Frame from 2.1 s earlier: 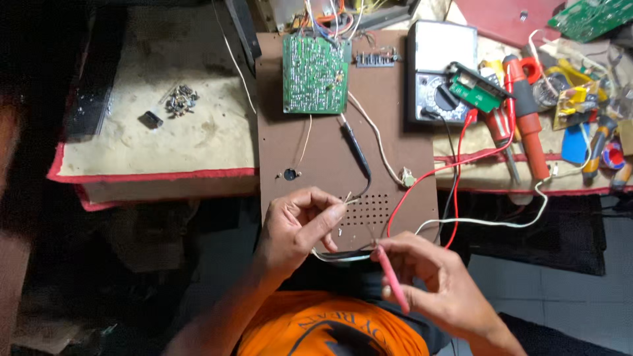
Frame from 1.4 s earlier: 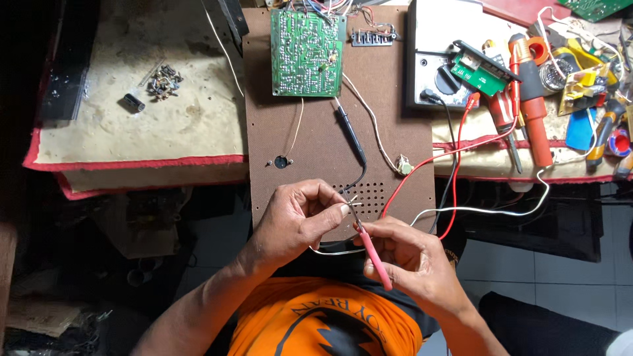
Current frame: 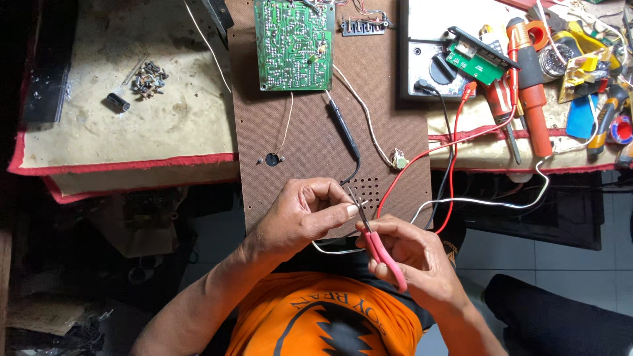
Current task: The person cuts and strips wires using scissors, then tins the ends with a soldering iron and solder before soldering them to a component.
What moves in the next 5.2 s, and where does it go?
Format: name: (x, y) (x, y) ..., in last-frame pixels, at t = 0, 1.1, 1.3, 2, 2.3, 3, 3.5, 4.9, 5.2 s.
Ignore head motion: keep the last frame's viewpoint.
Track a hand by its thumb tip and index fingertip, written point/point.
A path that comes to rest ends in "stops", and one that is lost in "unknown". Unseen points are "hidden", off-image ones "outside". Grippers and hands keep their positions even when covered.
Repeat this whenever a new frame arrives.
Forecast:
pink-handled scissors: (376, 244) (376, 245) (373, 244) (547, 121) (545, 93) (545, 62) stops
long white wire: (455, 200) (453, 199) (452, 198) (438, 197) (444, 197) (436, 199) stops
yellow circuit board: (584, 77) (584, 77) (584, 77) (584, 77) (585, 75) (587, 71) (588, 69) (590, 69) (603, 60)
left hand: (355, 209)/(348, 216) (356, 212)/(349, 219) (353, 211)/(344, 217) (337, 207)/(342, 203) (331, 204)/(334, 197) (328, 197)/(330, 190) (323, 201)/(324, 194) (327, 209)/(329, 203) (323, 206)/(323, 199)
right hand: (375, 269)/(362, 232) (374, 268)/(365, 234) (374, 271)/(365, 235) (535, 138)/(565, 129) (538, 103)/(555, 91) (551, 75)/(549, 61) (574, 84)/(588, 47) (560, 85)/(558, 40) (557, 77)/(580, 33)

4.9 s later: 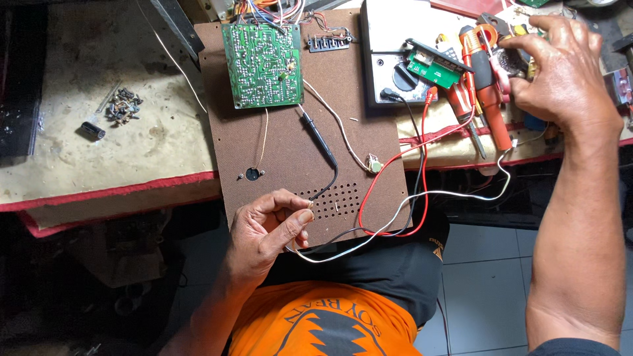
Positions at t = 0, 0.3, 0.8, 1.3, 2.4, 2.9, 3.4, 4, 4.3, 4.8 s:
long white wire: (410, 197) (410, 196) (410, 196) (376, 229) (415, 193) (405, 201) (405, 201) (399, 201) stops
small round solder tin: (514, 59) (514, 59) (550, 44) (336, 171) (319, 164) stops
soldering iron: hidden hidden hidden hidden hidden hidden (554, 245) (369, 250) stops
yellow circuit board: (535, 69) (546, 60) (533, 77) stops
left hand: (308, 217)/(309, 211) (304, 214)/(303, 208) (309, 213)/(308, 207) (295, 211)/(288, 204) (284, 220)/(281, 209) (294, 215)/(296, 204) (301, 222)/(303, 218) (302, 228)/(305, 228) stops
right hand: (513, 85)/(505, 44) (509, 77)/(523, 37) (533, 45)/(559, 12) (357, 196)/(333, 152) unknown

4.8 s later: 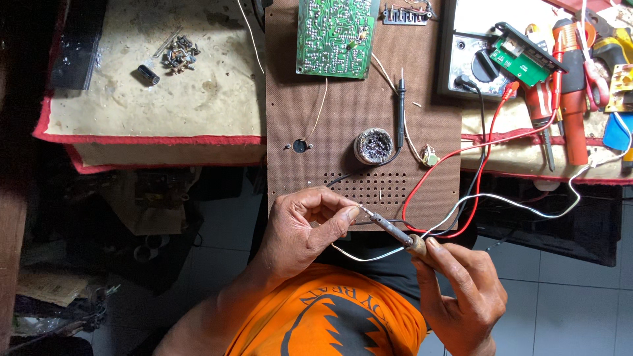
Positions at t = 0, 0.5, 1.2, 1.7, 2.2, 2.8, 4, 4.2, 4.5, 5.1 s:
soldering iron: (414, 244) (414, 243) (414, 243) (414, 244) (427, 244) (419, 240) stops
right hand: (420, 254)/(430, 246) (421, 254)/(430, 244) (418, 252)/(429, 244) (419, 253)/(429, 243) (433, 252)/(445, 246) (424, 247)/(435, 241) stops

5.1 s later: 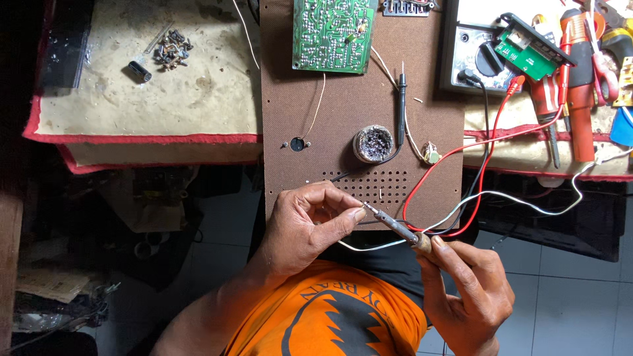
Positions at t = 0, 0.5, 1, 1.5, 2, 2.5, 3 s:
long white wire: (471, 196) (470, 195) (505, 192) (507, 193) (495, 200) (513, 199) (512, 200)
soldering iron: (419, 242) (425, 245) (445, 193) (432, 198) (561, 184) (459, 206) (438, 205)
left hand: (361, 213)/(361, 213) (362, 212)/(361, 212) (405, 242)/(405, 241) (413, 247)/(412, 244) (412, 259)/(409, 262) (416, 241)/(416, 242) (414, 242)/(421, 242)
right hand: (426, 248)/(435, 243) (429, 253)/(440, 246) (424, 238)/(426, 226) (424, 245)/(422, 237) (507, 221)/(510, 224) (437, 242)/(441, 239) (436, 242)/(426, 239)

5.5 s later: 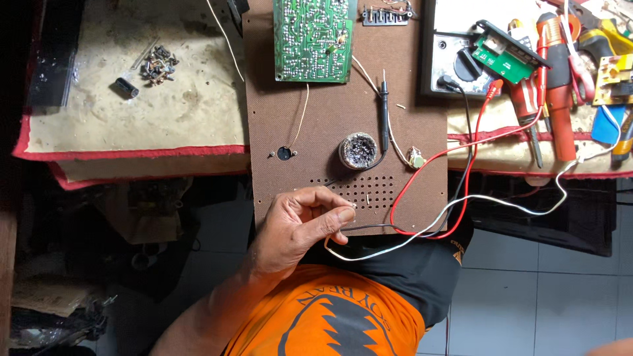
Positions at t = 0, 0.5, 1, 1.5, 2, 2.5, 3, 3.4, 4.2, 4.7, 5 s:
left hand: (350, 215)/(350, 211) (361, 233)/(363, 235) (362, 237)/(362, 238) (369, 254)/(368, 250) (366, 252)/(366, 250) (365, 261)/(364, 259) (366, 259)/(363, 258) (365, 262)/(364, 260) (369, 265)/(366, 263) (368, 260)/(366, 262) (371, 262)/(370, 256)

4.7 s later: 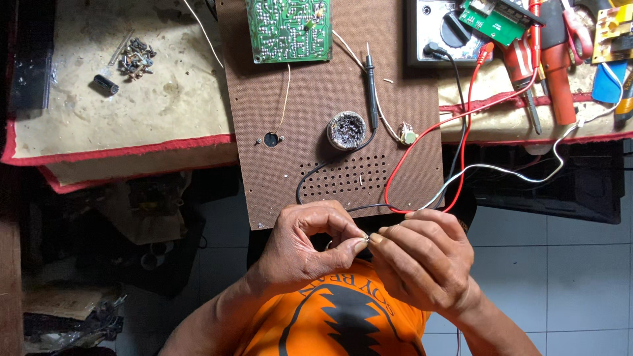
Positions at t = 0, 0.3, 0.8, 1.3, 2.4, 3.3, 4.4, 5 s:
left hand: (364, 242)/(362, 244) (366, 243)/(365, 238) (368, 252)/(370, 239) (367, 237)/(376, 244) (364, 237)/(362, 236) (366, 245)/(365, 240) (364, 241)/(363, 237) (360, 247)/(361, 242)
right hand: (373, 246)/(375, 241) (380, 240)/(378, 241) (389, 243)/(387, 240) (387, 247)/(385, 241) (383, 238)/(392, 235) (384, 246)/(381, 253) (380, 243)/(386, 234) (375, 253)/(380, 245)

